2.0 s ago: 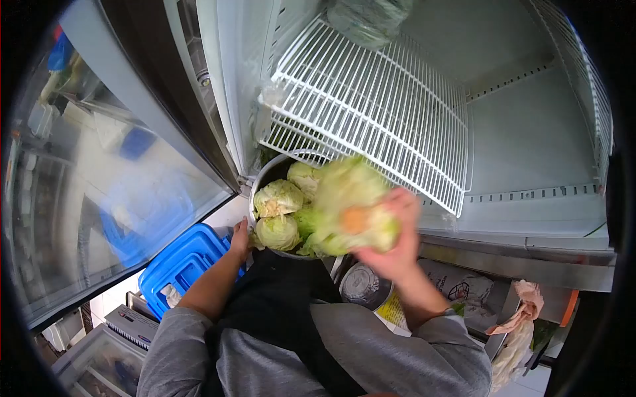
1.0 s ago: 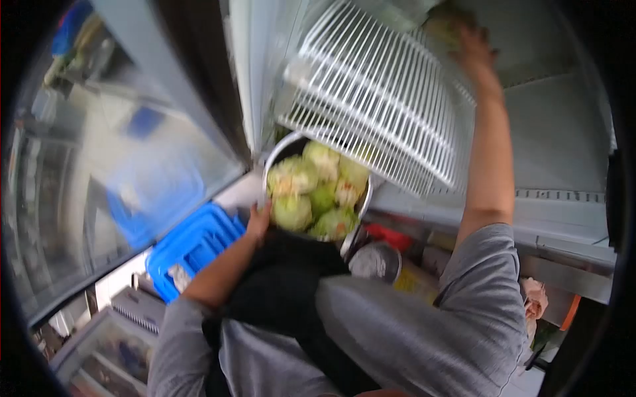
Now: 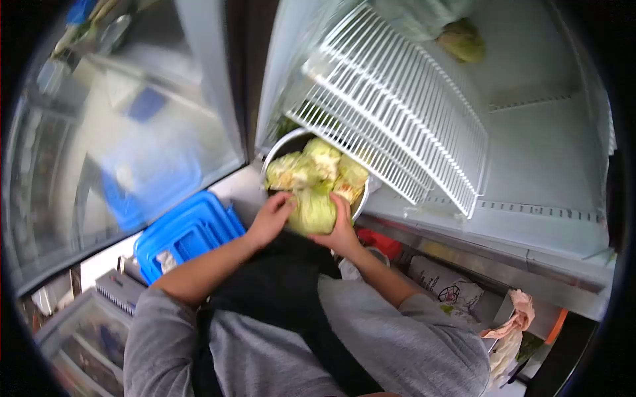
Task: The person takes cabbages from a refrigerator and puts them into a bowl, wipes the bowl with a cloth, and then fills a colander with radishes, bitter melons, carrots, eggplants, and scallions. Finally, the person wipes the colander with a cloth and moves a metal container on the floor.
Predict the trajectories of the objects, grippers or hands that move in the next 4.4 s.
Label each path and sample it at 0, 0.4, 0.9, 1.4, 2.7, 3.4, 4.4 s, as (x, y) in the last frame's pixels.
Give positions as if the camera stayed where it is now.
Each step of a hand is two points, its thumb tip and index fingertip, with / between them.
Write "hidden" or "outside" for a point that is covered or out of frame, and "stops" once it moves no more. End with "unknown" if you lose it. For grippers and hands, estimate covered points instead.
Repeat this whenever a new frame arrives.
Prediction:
round pale green cabbage: (312, 211) (406, 192) (476, 12) (481, 22) (481, 22) hidden hidden
yellowish wilted cabbage: (353, 169) (353, 169) (353, 169) (353, 169) (332, 209) (453, 44) (453, 65)
pale cut cabbage: (290, 172) (290, 172) (290, 172) (293, 170) (270, 200) (260, 205) (257, 203)
left hand: (293, 202)/(296, 200) (321, 200)/(330, 144) (278, 185)/(277, 155) (286, 188)/(281, 170) (258, 195)/(259, 185) (241, 206)/(251, 199) (249, 198)/(239, 190)
right hand: (312, 233)/(332, 191) (413, 231)/(449, 167) (463, 9)/(492, 9) (517, 84)/(533, 72) (328, 223)/(340, 196) (465, 47)/(472, 58) (293, 199)/(297, 180)

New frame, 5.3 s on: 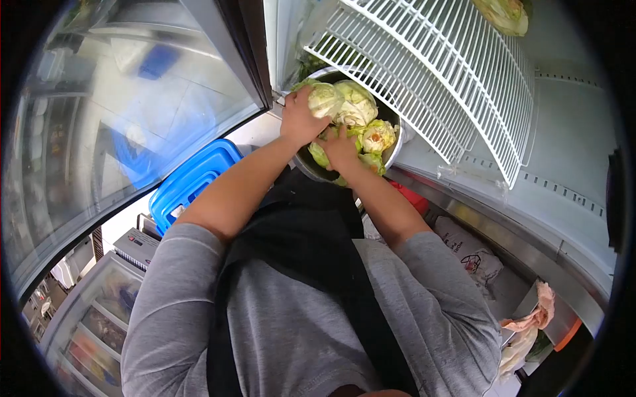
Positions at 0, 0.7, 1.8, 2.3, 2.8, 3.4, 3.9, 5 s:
pale cut cabbage: (320, 100) (333, 144) stops
bright green cabbage: (324, 152) (332, 148) (344, 144) (349, 143) (360, 141) (413, 176) hidden (547, 49)
large whitish cabbage: (355, 103) (355, 103) (355, 103) (355, 103) (355, 103) (355, 103) hidden (338, 107)
left hand: (328, 116)/(306, 83) (322, 153)/(316, 150) (325, 136)/(329, 140) (335, 140)/(344, 154) (352, 165)/(353, 158) (362, 221)/(358, 124) (442, 154)/(409, 39) (320, 89)/(322, 99)
right hand: (336, 162)/(319, 135) (340, 162)/(333, 139) (353, 141)/(369, 132) (367, 127)/(368, 121) (372, 111)/(357, 107) (413, 245)/(464, 143) unknown

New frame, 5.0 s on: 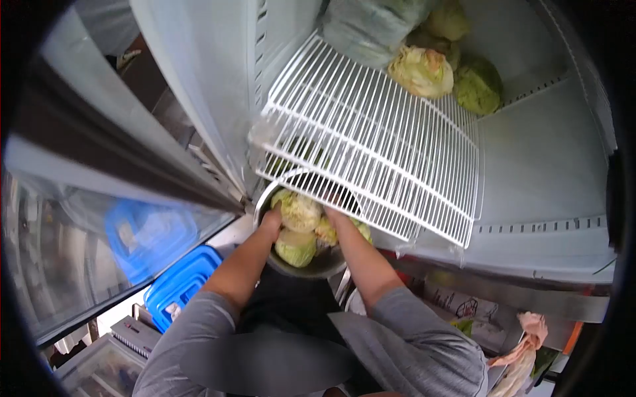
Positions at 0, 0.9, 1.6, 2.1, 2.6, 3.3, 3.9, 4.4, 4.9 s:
bright green cabbage: (478, 85) (478, 85) (478, 85) (478, 85) (478, 85) (478, 85) (478, 85) (477, 97) (474, 102)
large whitish cabbage: (299, 210) (292, 258) (534, 118) (509, 53) (490, 42) (487, 42) (490, 43) (494, 46) (489, 49)
left hand: (281, 196)/(286, 203) (253, 256)/(278, 249) (180, 307)/(212, 232) (192, 297)/(205, 242) (201, 294)/(207, 239) (209, 285)/(212, 238) (484, 97)/(505, 71) (474, 75)/(507, 62) (471, 88)/(505, 72)
right hand: (322, 184)/(325, 177) (295, 298)/(327, 242) (558, 171)/(556, 152) (490, 54)/(527, 43) (489, 59)/(482, 24) (480, 48)/(516, 38) (504, 58)/(519, 55) (509, 80)/(507, 86) (509, 90)/(505, 98)

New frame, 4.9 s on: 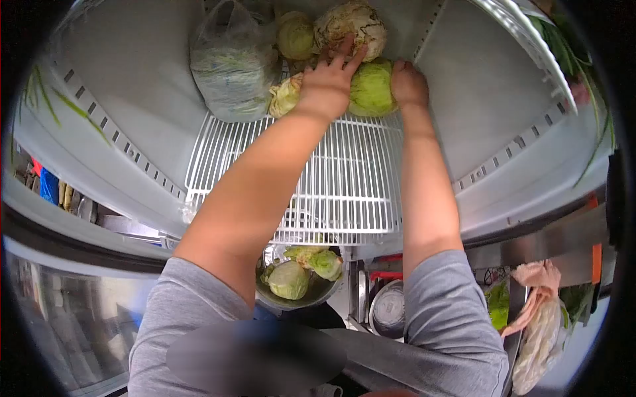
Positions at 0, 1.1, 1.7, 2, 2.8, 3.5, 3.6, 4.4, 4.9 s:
small cabbage with brown stem: (304, 255) (304, 255) (304, 255) (306, 251) (284, 242) (426, 41) (417, 21) (407, 36) (406, 45)
left hand: (343, 84)/(365, 46) (232, 303)/(221, 275) (224, 322)/(212, 302) (232, 340)/(221, 321) (238, 332)/(229, 317) (240, 316)/(239, 307) (237, 318)/(235, 309) (237, 321)/(234, 312) (229, 331)/(224, 322)
right hand: (394, 56)/(402, 65) (350, 90)/(397, 65) (331, 109)/(380, 69) (289, 271)/(282, 261) (279, 260)/(285, 236) (397, 68)/(464, 56) (401, 29)/(451, 23) (399, 34)/(415, 24) (242, 304)/(233, 293)

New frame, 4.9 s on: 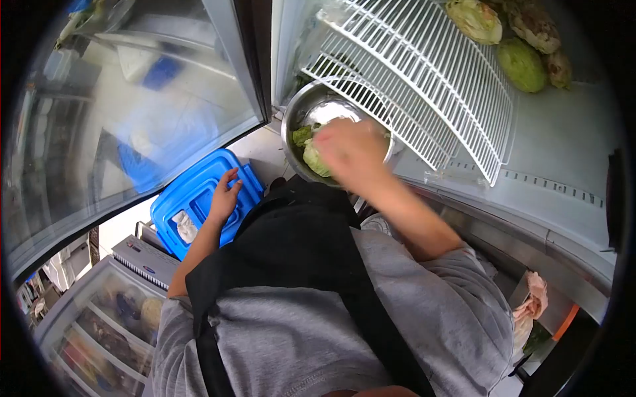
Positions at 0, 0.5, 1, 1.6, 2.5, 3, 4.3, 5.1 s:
pale cut cabbage: (316, 159) (324, 139) (324, 113) (338, 118) (574, 90) hidden hidden hidden
small leafy green cabbage: (358, 153) (358, 153) (358, 153) (358, 153) (358, 153) (358, 153) (322, 160) (525, 1)
left hand: (240, 180)/(237, 167) (235, 191)/(232, 179) (293, 154)/(294, 141) (267, 175)/(266, 165) (367, 163)/(345, 49) (251, 178)/(227, 129) (240, 177)/(219, 142) (219, 188)/(199, 161)
right hand: (325, 149)/(321, 130) (323, 147)/(333, 117) (328, 110)/(345, 114) (359, 112)/(339, 108) (599, 155)/(579, 100) unknown

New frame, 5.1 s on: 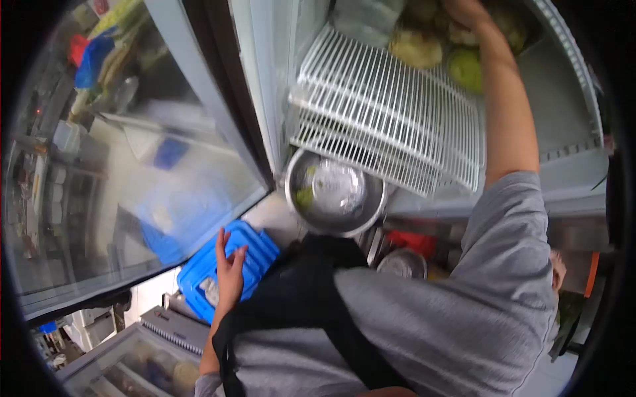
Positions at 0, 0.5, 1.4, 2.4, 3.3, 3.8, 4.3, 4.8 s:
small leafy green cabbage: (449, 5) outside outside outside hidden hidden hidden hidden
large stainless steel bowl: (336, 188) (335, 187) (352, 236) (332, 277) (280, 271) (271, 267) (270, 266) (278, 256)
plastic bag of white food: (539, 327) (539, 327) (539, 327) (539, 327) (544, 298) (580, 309) (506, 343) (364, 202)
left hand: (240, 248)/(221, 228) (240, 258)/(223, 242) (312, 237)/(306, 225) (314, 305)/(314, 301) (259, 310)/(250, 292) (247, 306)/(241, 286) (248, 299)/(243, 282) (261, 291)/(250, 275)
right hand: outside (369, 214)/(375, 217) (380, 268)/(379, 272) (356, 360)/(358, 359) (553, 302)/(556, 304) unknown

